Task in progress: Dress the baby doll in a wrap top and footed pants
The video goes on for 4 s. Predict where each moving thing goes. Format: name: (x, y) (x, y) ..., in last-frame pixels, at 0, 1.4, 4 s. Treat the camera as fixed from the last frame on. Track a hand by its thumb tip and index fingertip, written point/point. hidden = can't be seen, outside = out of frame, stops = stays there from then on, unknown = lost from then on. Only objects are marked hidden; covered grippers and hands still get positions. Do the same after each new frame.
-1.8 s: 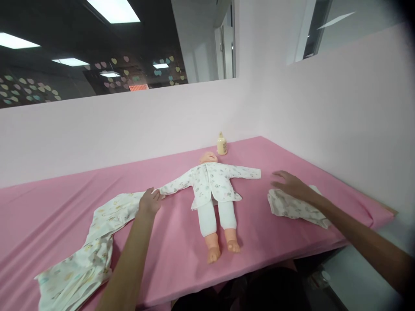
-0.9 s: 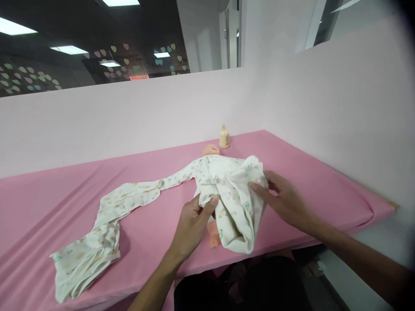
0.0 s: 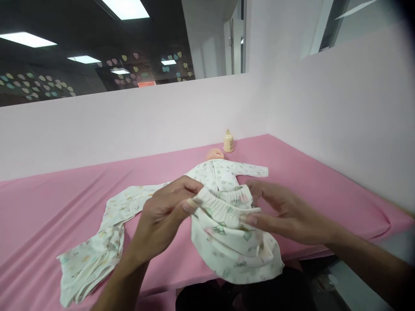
white baby pants with green print: (232, 238) (251, 199) (269, 238)
left hand: (192, 198)/(198, 215) (174, 159)/(169, 173) (188, 177)/(189, 180)
right hand: (247, 218)/(256, 215) (284, 110)/(263, 127) unknown

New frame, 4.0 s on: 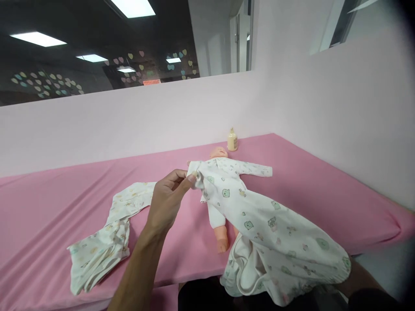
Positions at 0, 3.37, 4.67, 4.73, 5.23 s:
white baby pants with green print: (272, 238) (195, 261) (208, 258) stops
baby doll in a white wrap top: (222, 171) (221, 188) (213, 186) stops
left hand: (193, 174)/(194, 177) (185, 237)/(190, 229) (197, 227)/(206, 219) (199, 226)/(207, 219) (204, 224)/(211, 217)

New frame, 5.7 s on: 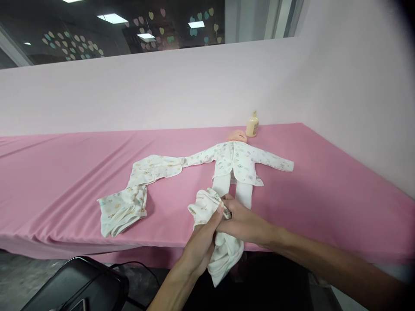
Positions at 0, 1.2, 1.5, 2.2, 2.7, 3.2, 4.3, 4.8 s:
white baby pants with green print: (217, 232) (214, 212) (215, 212) (220, 218) (222, 212) (221, 207) (220, 207) (212, 214)
baby doll in a white wrap top: (234, 167) (233, 167) (234, 168) (233, 168) (233, 166) (232, 164) (228, 156) (229, 159)
left hand: (223, 206)/(224, 199) (228, 216)/(225, 205) (225, 214)/(225, 216) (215, 209)/(215, 220) (217, 209)/(213, 207) (208, 213)/(204, 202) (194, 205)/(192, 198) (202, 215)/(201, 211)
right hand: (216, 225)/(213, 219) (226, 202)/(228, 205) (227, 200)/(229, 205) (224, 203)/(224, 196) (227, 195)/(225, 185) (230, 182)/(229, 180) (226, 168)/(220, 154) (196, 173)/(190, 170)

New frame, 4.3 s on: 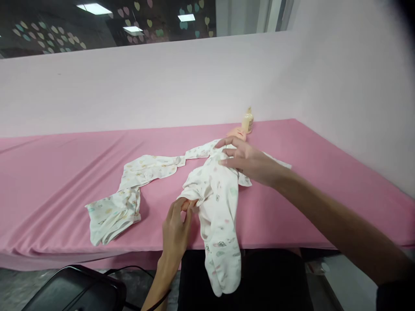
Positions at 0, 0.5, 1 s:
white baby pants with green print: (217, 207) (209, 216) (190, 212)
left hand: (190, 206)/(188, 199) (199, 217)/(198, 212) (179, 207)/(178, 206)
right hand: (222, 167)/(215, 153) (190, 174)/(184, 171) (208, 173)/(207, 165)

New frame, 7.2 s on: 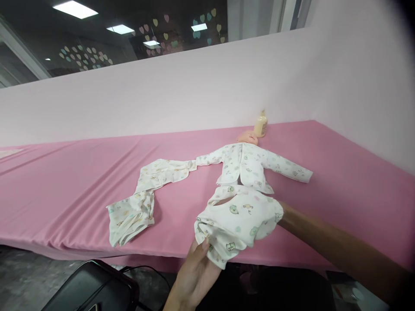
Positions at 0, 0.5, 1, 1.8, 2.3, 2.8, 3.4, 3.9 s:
white baby pants with green print: (237, 220) (240, 221) (223, 211) (223, 228) (232, 236) (233, 236) (236, 227) (235, 223)
left hand: (210, 232)/(218, 208) (266, 245)/(249, 220) (239, 221)/(233, 212) (240, 238)/(240, 242) (240, 241)/(241, 228) (238, 240)/(235, 219) (249, 229)/(239, 211) (245, 232)/(236, 212)

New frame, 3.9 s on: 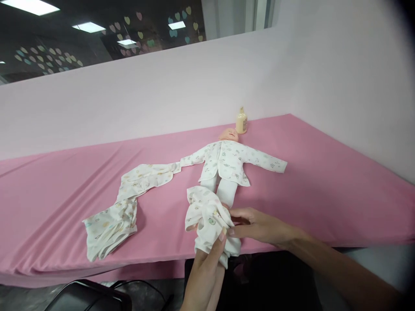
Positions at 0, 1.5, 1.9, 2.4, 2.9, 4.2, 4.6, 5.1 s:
white baby pants with green print: (211, 220) (201, 213) (204, 210) (206, 207) (210, 206) (215, 206) (215, 204) (216, 201)
left hand: (220, 227)/(215, 210) (216, 216)/(216, 206) (212, 217)/(215, 207) (218, 215)/(221, 205) (207, 218)/(212, 215) (231, 228)/(212, 218) (226, 229)/(217, 220) (225, 242)/(216, 223)
right hand: (230, 238)/(219, 232) (221, 225)/(217, 223) (223, 219)/(223, 205) (230, 218)/(229, 199) (229, 220)/(230, 196) (240, 214)/(239, 215) (243, 192)/(246, 193) (244, 178)/(242, 177)

